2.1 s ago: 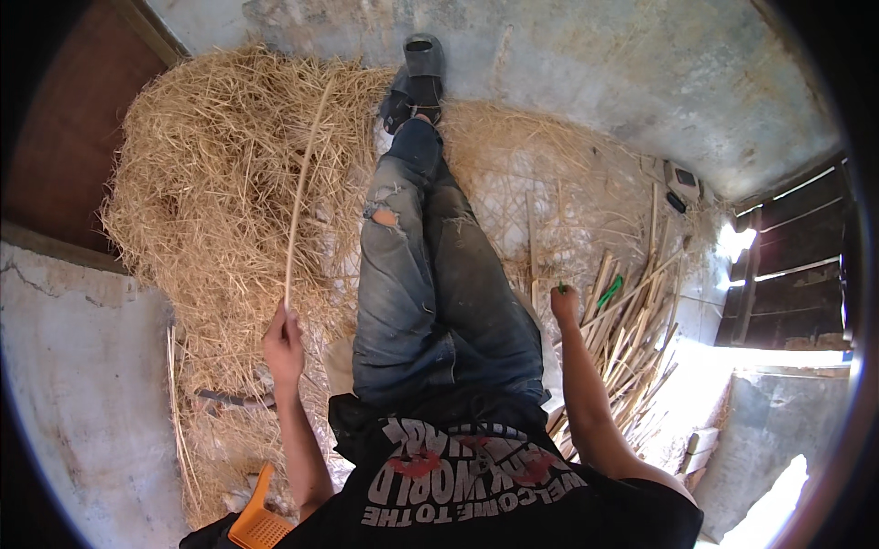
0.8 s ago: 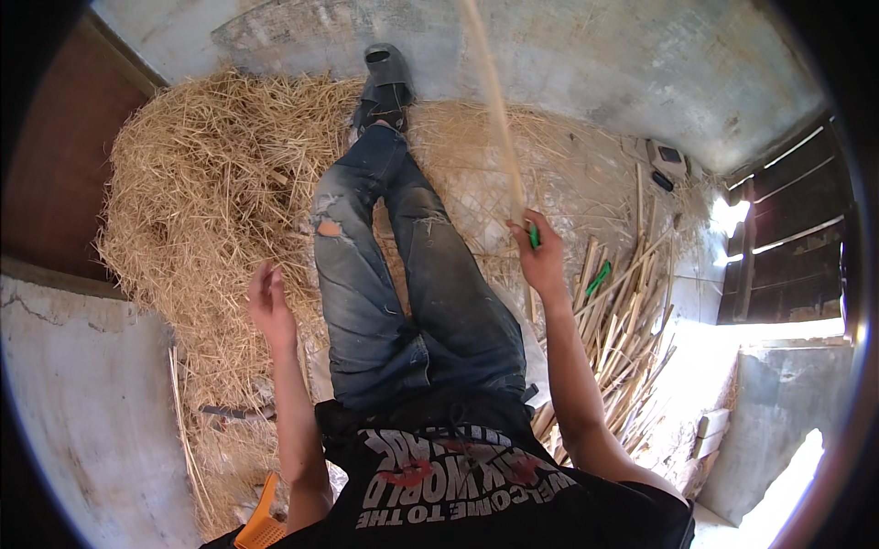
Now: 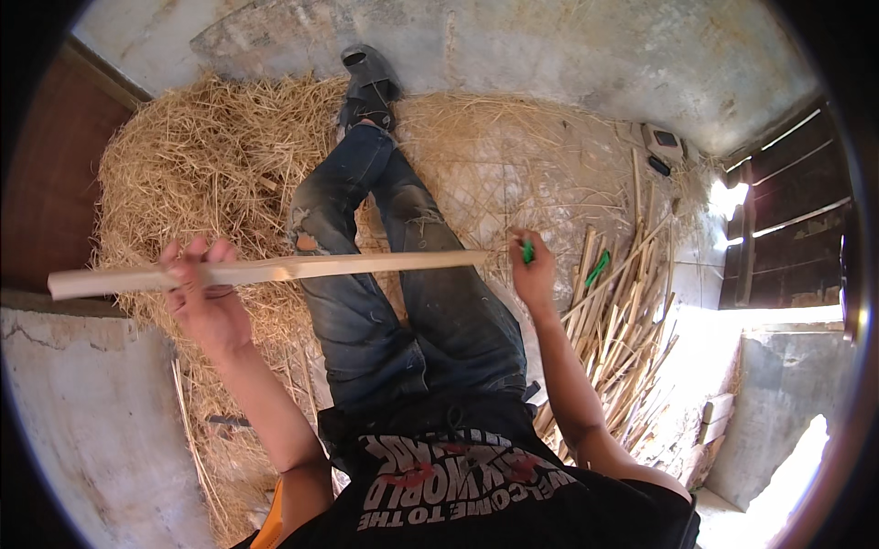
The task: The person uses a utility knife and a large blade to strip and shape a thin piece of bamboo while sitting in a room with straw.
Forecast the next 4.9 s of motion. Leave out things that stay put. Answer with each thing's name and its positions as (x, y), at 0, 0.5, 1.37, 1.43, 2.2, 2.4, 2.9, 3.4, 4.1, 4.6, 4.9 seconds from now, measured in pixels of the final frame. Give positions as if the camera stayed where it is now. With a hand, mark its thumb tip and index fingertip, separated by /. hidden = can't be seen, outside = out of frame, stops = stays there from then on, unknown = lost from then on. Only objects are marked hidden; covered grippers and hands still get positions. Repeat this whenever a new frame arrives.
wide flat bamboo strip: (295, 268) (223, 235) (476, 260) stops
long bamboo strip with a node: hidden hidden (587, 36) (504, 57) (317, 240) (345, 224) (370, 198) (369, 210) stops
green utility knife: (527, 251) (538, 241) (568, 209) (533, 212) (525, 193) (597, 151) (421, 261) (423, 259) (472, 258) (505, 266) (512, 245)
left hand: (179, 271)/(177, 243) (108, 308)/(108, 282) (526, 288)/(516, 253) (520, 291)/(511, 258) (239, 269)/(231, 254) (283, 291)/(280, 285) (335, 285)/(339, 283) (343, 289)/(339, 276) stops
right hand: (514, 247)/(520, 236) (552, 323)/(566, 323) (546, 186)/(557, 162) (501, 197)/(509, 171) (510, 190)/(501, 179) (557, 132)/(564, 119) (411, 246)/(410, 223) (426, 233)/(401, 226) (451, 245)/(451, 254) (499, 237)/(495, 245) (528, 208)/(519, 219)

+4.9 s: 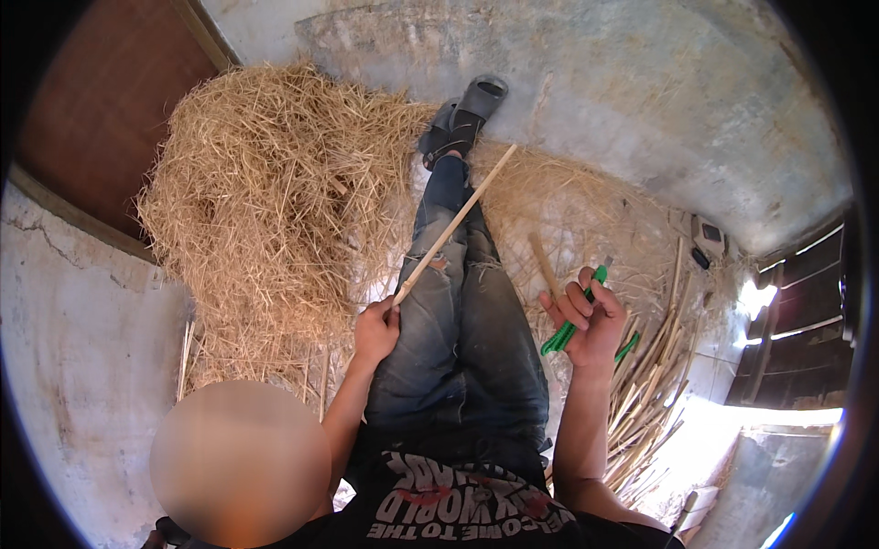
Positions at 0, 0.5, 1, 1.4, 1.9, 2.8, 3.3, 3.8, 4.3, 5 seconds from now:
green utility knife: (578, 310) (658, 466) (718, 482) (728, 488) (735, 483) (729, 488) (609, 456) (543, 317) (575, 309) (572, 299)
right hand: (599, 281)/(589, 288) (728, 477)/(665, 503) (725, 518)/(675, 513) outside/(673, 526) (734, 523)/(682, 529) (762, 479)/(679, 542) (710, 470)/(638, 506) (562, 325)/(552, 330) (559, 300)/(572, 302) (568, 285)/(583, 291)

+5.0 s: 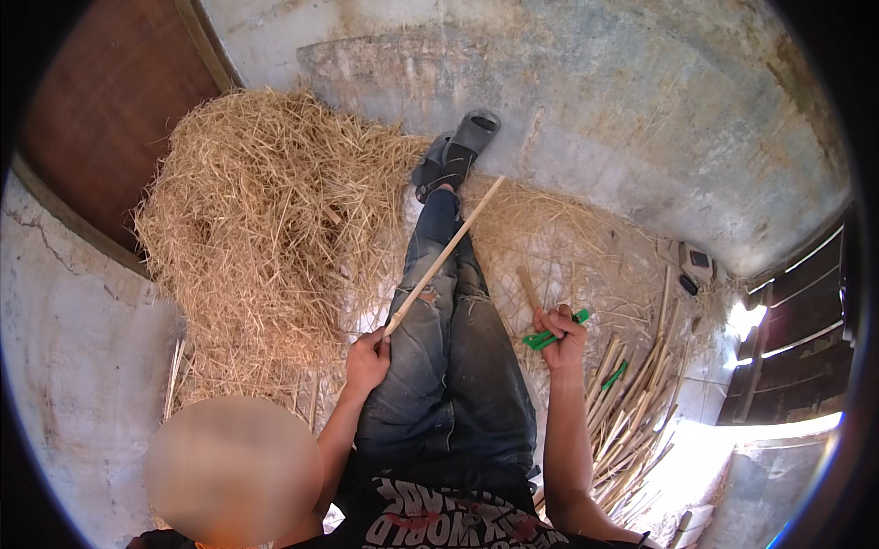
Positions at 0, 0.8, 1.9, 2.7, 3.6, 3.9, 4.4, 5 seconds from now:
long bamboo strip with a node: (429, 276) (430, 275) (442, 267) (448, 274) (393, 305) (438, 284) (444, 288) (418, 330)
green utility knife: (558, 329) (543, 338) (460, 306) (438, 320) (604, 243) (481, 295) (438, 327) (532, 245)
left hand: (386, 340)/(385, 329) (388, 340)/(386, 328) (398, 338)/(400, 325) (402, 351)/(400, 338) (334, 408)/(334, 394) (385, 368)/(379, 353) (394, 364)/(389, 350) (356, 403)/(354, 388)
right hand: (553, 316)/(568, 322) (522, 341)/(533, 341) (457, 313)/(460, 314) (431, 323)/(446, 318) (593, 244)/(593, 247) (473, 300)/(480, 294) (428, 338)/(441, 325) (516, 248)/(525, 253)

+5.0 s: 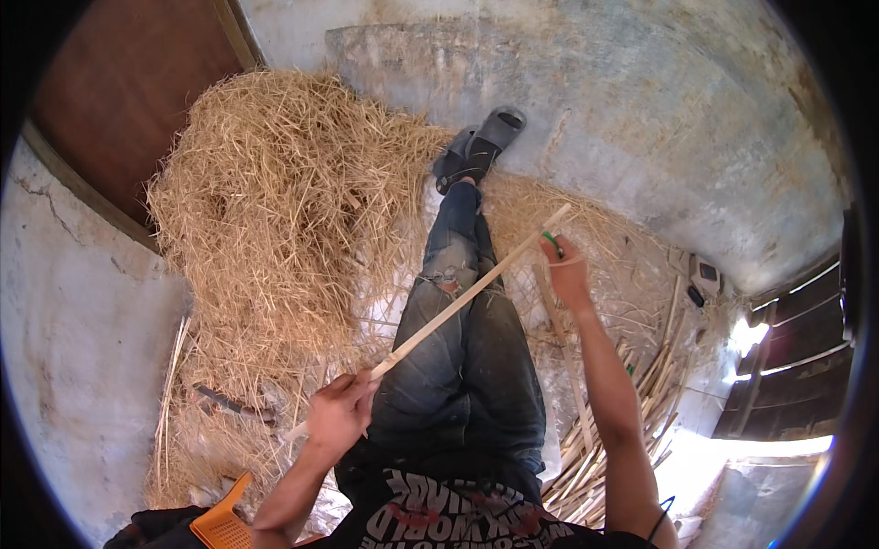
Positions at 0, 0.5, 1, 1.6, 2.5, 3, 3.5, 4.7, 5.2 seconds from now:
long bamboo strip with a node: (439, 320) (369, 328) (408, 269) (433, 271) (418, 266) (434, 262) (430, 272) (446, 264) (313, 236)
green utility knife: (554, 243) (552, 266) (550, 283) (552, 244) (452, 295) (424, 326) (434, 304) (500, 249) (572, 300)
left hand: (373, 390)/(371, 375) (298, 416)/(297, 403) (335, 375)/(333, 362) (363, 377)/(360, 364) (379, 369)/(384, 358) (392, 359)/(404, 354) (390, 363)/(396, 359) (402, 354)/(409, 345) (328, 296)/(343, 301)
right hand: (538, 245)/(546, 250) (645, 221)/(645, 228) (530, 290)/(544, 294) (521, 242)/(531, 257) (434, 308)/(451, 302) (420, 338)/(444, 332) (431, 313)/(448, 302) (476, 254)/(483, 266) (552, 315)/(554, 319)

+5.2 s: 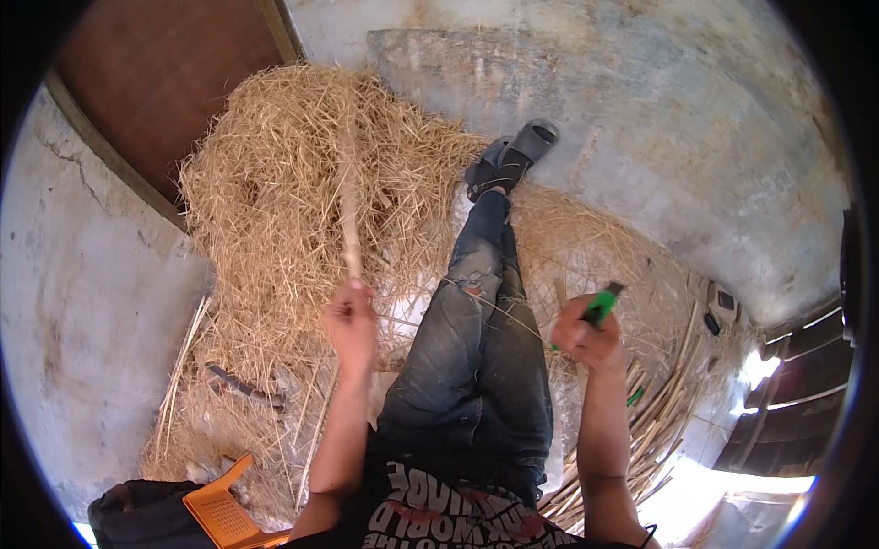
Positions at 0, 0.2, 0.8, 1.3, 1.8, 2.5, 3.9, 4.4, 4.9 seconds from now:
long bamboo strip with a node: (350, 226) (300, 234) (454, 260) (546, 192) (513, 169) (443, 90) (501, 170) (518, 166) (535, 198)
green utility knife: (595, 312) (604, 285) (609, 316) (558, 404) (507, 278) (438, 148) (638, 144) (531, 184) (671, 162)
left hand: (359, 286)/(372, 292) (318, 301)/(334, 309) (410, 349)/(419, 342) (448, 358)/(469, 344) (423, 353)/(449, 337) (397, 213)/(414, 172) (455, 237)/(463, 208) (463, 247)/(467, 220) (461, 269)/(471, 243)
right hand: (574, 325)/(576, 329) (568, 293)/(577, 289) (591, 319)/(600, 316) (551, 402)/(554, 401) (457, 286)/(460, 262) (401, 162)/(423, 169) (634, 144)/(634, 166) (527, 180)/(535, 183) (670, 153)/(665, 176)

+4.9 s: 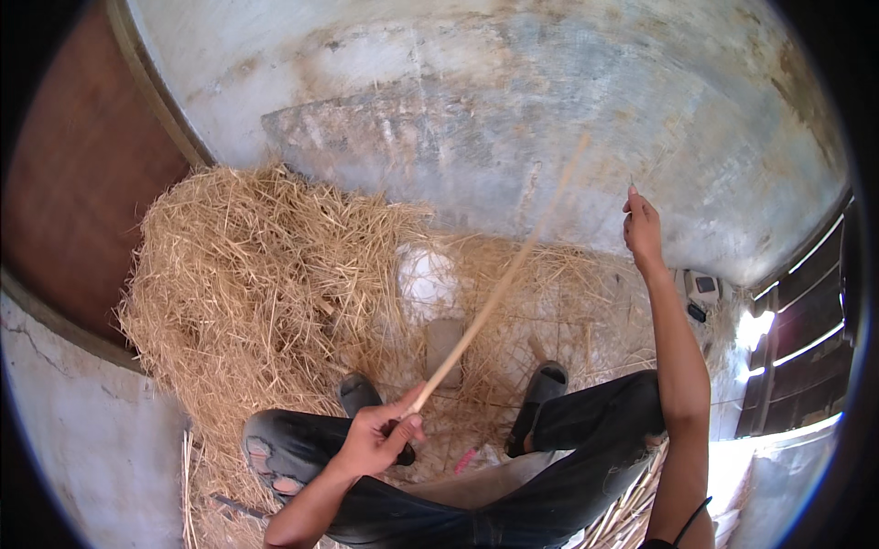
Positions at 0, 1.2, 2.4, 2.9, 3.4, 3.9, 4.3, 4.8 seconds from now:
long bamboo strip with a node: (483, 313) (441, 302) (471, 300) (480, 323) (469, 307) (469, 301) (461, 301) (461, 297)
green utility knife: (633, 199) (454, 338) (580, 215) (533, 252) (478, 307) (489, 287) (464, 313) (477, 296)
left hand: (419, 423)/(423, 388) (412, 395)/(418, 363) (411, 412)/(424, 379) (429, 421)/(435, 387) (428, 414)/(433, 379) (431, 409)/(432, 373) (433, 405)/(429, 369) (430, 402)/(428, 365)
right hand: (632, 189)/(628, 216) (445, 352)/(458, 339) (585, 197)/(574, 219) (533, 245)/(546, 266) (488, 302)/(509, 313) (484, 296)/(503, 306) (468, 319)/(489, 325) (463, 324)/(483, 328)

